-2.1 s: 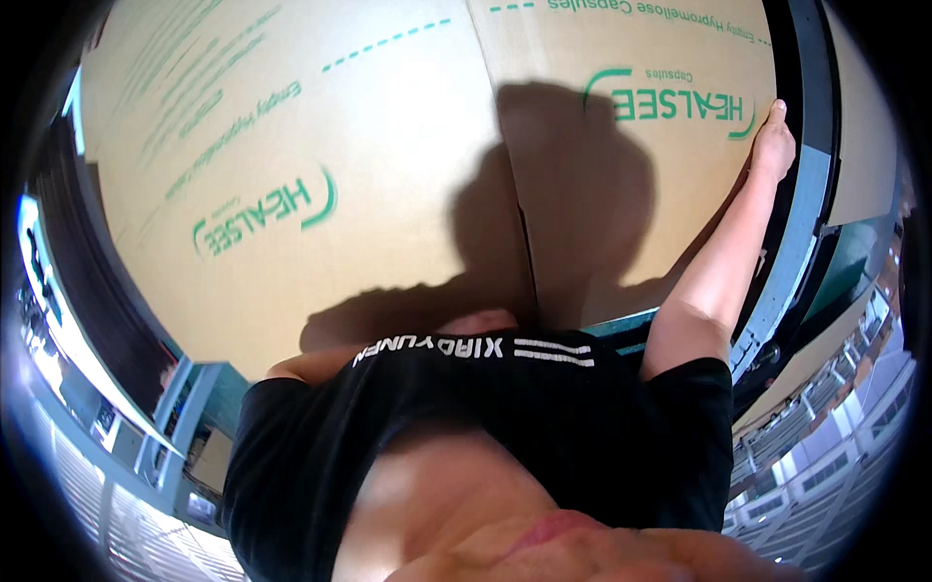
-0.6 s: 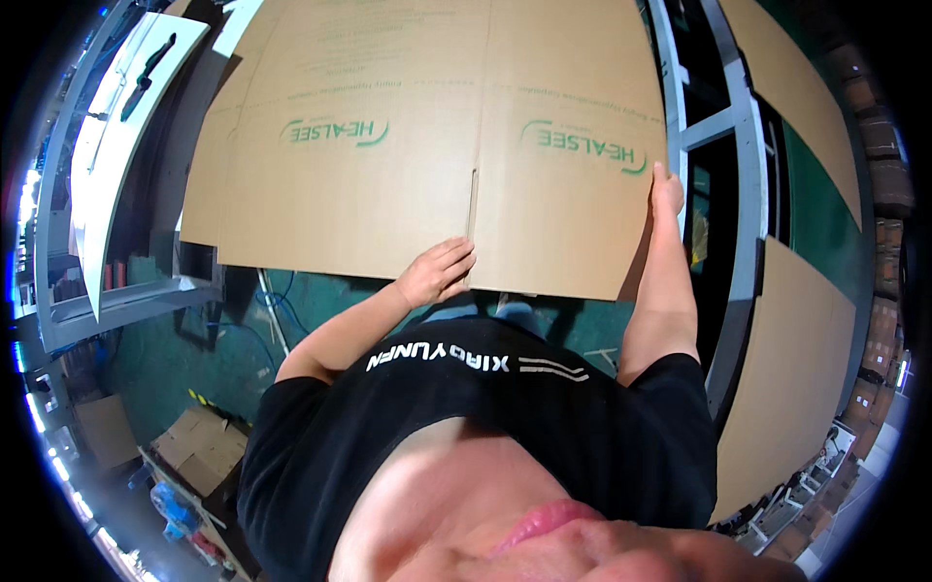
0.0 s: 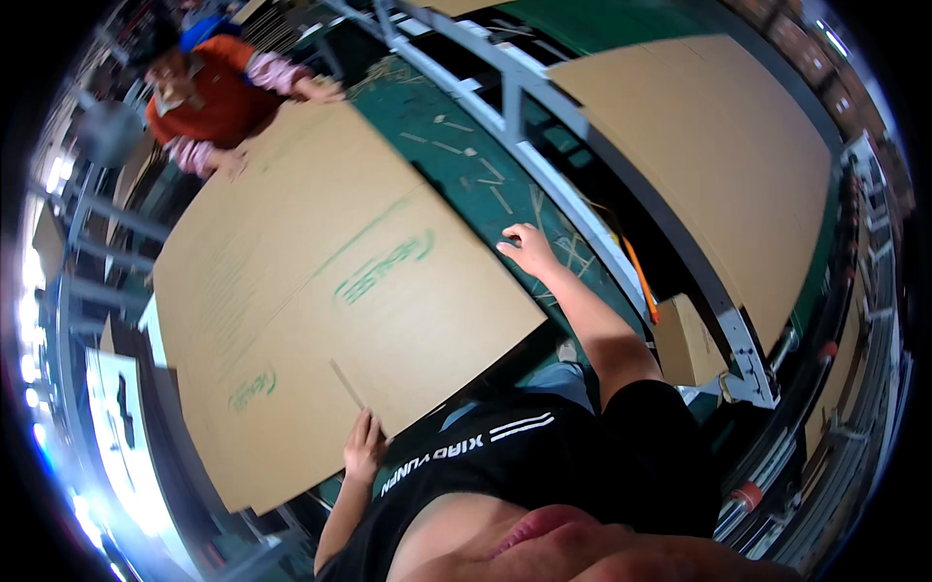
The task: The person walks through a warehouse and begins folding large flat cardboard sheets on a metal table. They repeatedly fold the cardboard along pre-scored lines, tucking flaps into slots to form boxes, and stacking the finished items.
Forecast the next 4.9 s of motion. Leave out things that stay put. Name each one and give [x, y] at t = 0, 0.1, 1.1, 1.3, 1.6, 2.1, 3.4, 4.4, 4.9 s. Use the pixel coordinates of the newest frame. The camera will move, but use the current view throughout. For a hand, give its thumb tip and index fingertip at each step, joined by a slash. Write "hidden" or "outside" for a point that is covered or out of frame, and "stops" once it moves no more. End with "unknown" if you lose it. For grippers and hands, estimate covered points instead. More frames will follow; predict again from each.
HEALSEE printed cardboard box blank: [320, 298] [315, 298] [307, 276] [307, 276] [307, 276] [307, 276] hidden hidden hidden
HEALSEE printed cardboard box blank: [706, 167] [706, 167] [705, 120] [653, 99] [645, 75] [614, 77] [363, 365] [309, 435] [274, 434]
left hand: [390, 442]/[378, 420] [384, 444]/[374, 423] [563, 229]/[557, 214] [590, 202]/[590, 204] [580, 178]/[573, 176] [500, 176]/[474, 179] [405, 444]/[400, 430] [420, 435]/[409, 418] [413, 439]/[403, 432]
right hand: [505, 247]/[510, 234] [581, 236]/[588, 222] [683, 79]/[622, 79] [793, 71]/[752, 41] [689, 157]/[704, 163] [693, 139]/[682, 123] [683, 227]/[665, 232] [423, 414]/[405, 410] [431, 401]/[387, 402]

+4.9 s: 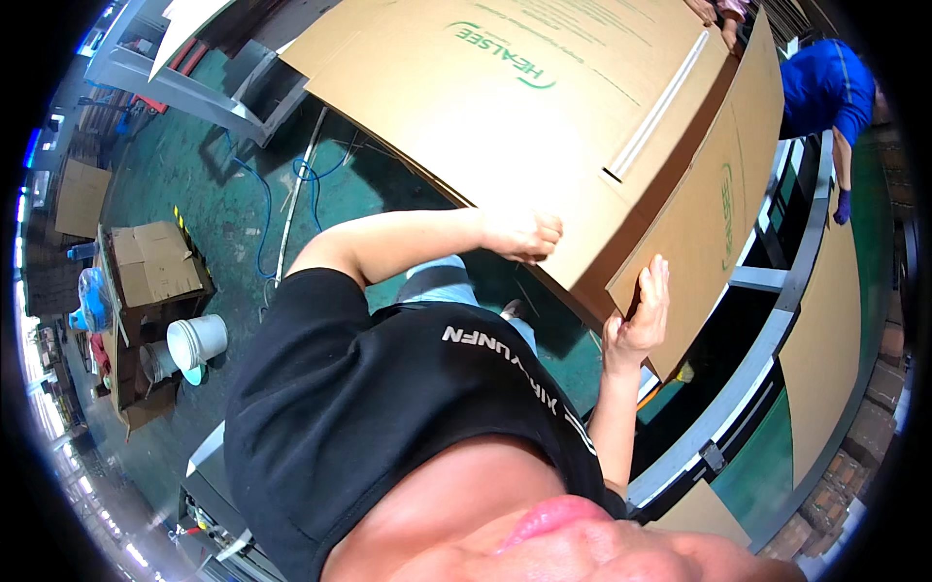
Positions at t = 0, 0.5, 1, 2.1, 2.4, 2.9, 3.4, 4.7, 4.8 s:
HEALSEE printed cardboard box blank: [582, 131] [538, 120] [547, 160] [588, 177] [583, 127] [613, 144] [666, 182] [664, 200] [664, 200]
HEALSEE printed cardboard box blank: hidden hidden hidden [669, 571] [669, 571] [669, 571] [669, 571] [746, 543] outside
left hand: [534, 262]/[541, 251] [536, 283]/[536, 279] [525, 266]/[540, 249] [527, 270]/[553, 227] [520, 273]/[552, 236] [518, 269]/[551, 238] [506, 259]/[543, 238] [643, 374]/[665, 377] [653, 397]/[668, 392]
right hand: [633, 302]/[642, 268] [588, 291]/[595, 269] [574, 285]/[579, 254] [538, 269]/[550, 249] [530, 277]/[547, 256] [560, 268]/[580, 248] [632, 316]/[656, 306] [686, 476]/[687, 470] [726, 505]/[723, 495]

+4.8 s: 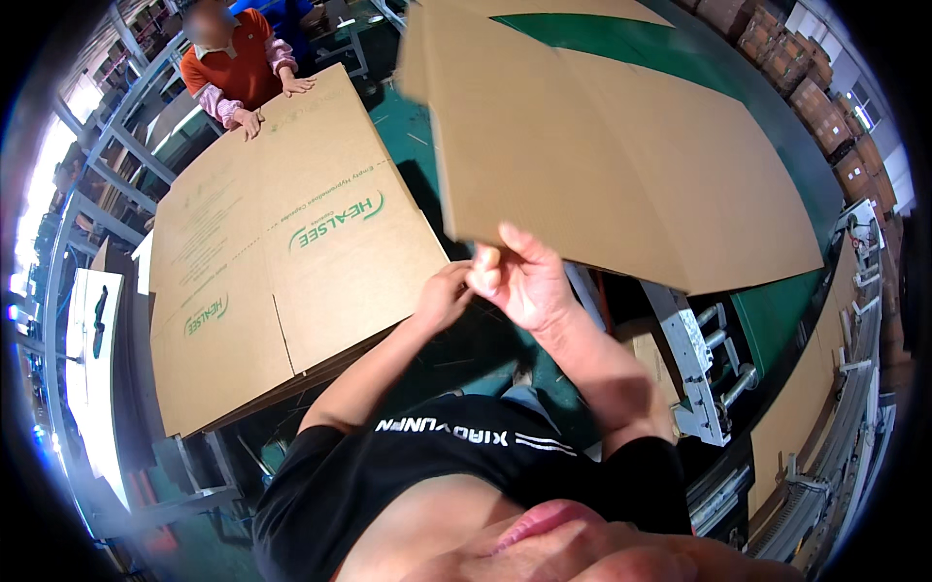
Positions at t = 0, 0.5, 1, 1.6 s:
HEALSEE printed cardboard box blank: [612, 153] [619, 143] [570, 124] [333, 261]
left hand: [468, 292]/[472, 273] [551, 255]/[551, 251] [422, 229]/[405, 231] [165, 424]/[161, 416]
right hand: [533, 218]/[508, 228] [712, 226]/[721, 221] [655, 224]/[647, 219] [320, 402]/[320, 398]

